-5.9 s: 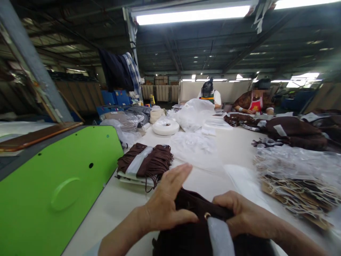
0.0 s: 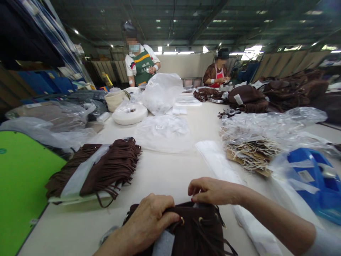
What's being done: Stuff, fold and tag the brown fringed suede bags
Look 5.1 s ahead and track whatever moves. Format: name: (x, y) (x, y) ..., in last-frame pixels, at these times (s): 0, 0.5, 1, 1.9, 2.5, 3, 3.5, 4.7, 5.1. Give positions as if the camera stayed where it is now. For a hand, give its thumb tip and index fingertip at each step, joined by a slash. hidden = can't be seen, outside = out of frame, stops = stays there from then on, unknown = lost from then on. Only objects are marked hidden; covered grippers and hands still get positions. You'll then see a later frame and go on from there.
brown fringed suede bag: (181, 233) (177, 235) (170, 206) (176, 215) (169, 222) (171, 217) stops
left hand: (177, 212)/(172, 218) (175, 177)/(169, 178) (172, 165)/(169, 166) (155, 221)/(157, 196) (136, 211)/(138, 186) (150, 220)/(151, 207) (148, 219)/(150, 210) (128, 247)/(154, 209) (128, 251)/(154, 209)
right hand: (196, 201)/(190, 199) (193, 173)/(191, 176) (203, 219)/(195, 201) (188, 201)/(189, 201) (210, 192)/(204, 174) (214, 211)/(200, 192) (205, 188)/(207, 198) (214, 215)/(193, 207) (214, 214)/(193, 206)

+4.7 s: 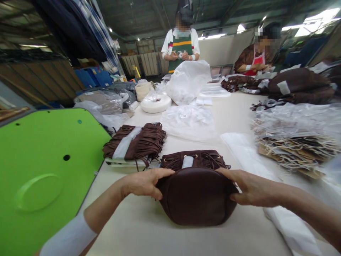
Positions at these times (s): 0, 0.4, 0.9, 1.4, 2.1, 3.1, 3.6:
left hand: (159, 200)/(178, 180) (159, 203)/(179, 180) (162, 191)/(178, 177) (166, 187)/(174, 189) (171, 201)/(189, 200) (192, 216)/(198, 199) (197, 209)/(202, 198)
right hand: (236, 196)/(214, 186) (237, 195)/(214, 185) (232, 198)/(212, 187) (226, 198)/(211, 197) (228, 203)/(215, 202) (205, 222)/(191, 205) (198, 177)/(192, 161)

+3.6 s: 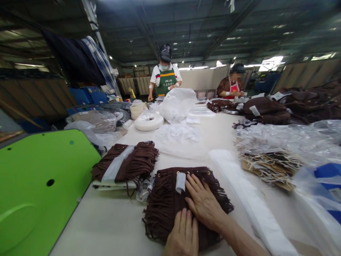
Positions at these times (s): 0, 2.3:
brown fringed suede bag: (185, 208) (193, 205)
left hand: (190, 233)/(196, 220) (184, 220)/(193, 221)
right hand: (191, 196)/(184, 180) outside

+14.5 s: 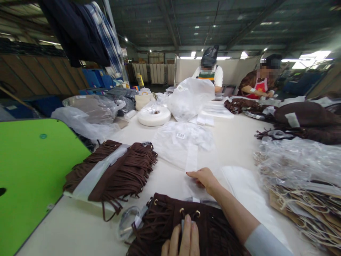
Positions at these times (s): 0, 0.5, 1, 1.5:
brown fringed suede bag: hidden (185, 246) outside outside
white tissue paper strip: (192, 161) (194, 183) outside outside
right hand: (190, 170)/(192, 174) (196, 170)/(196, 171) outside outside

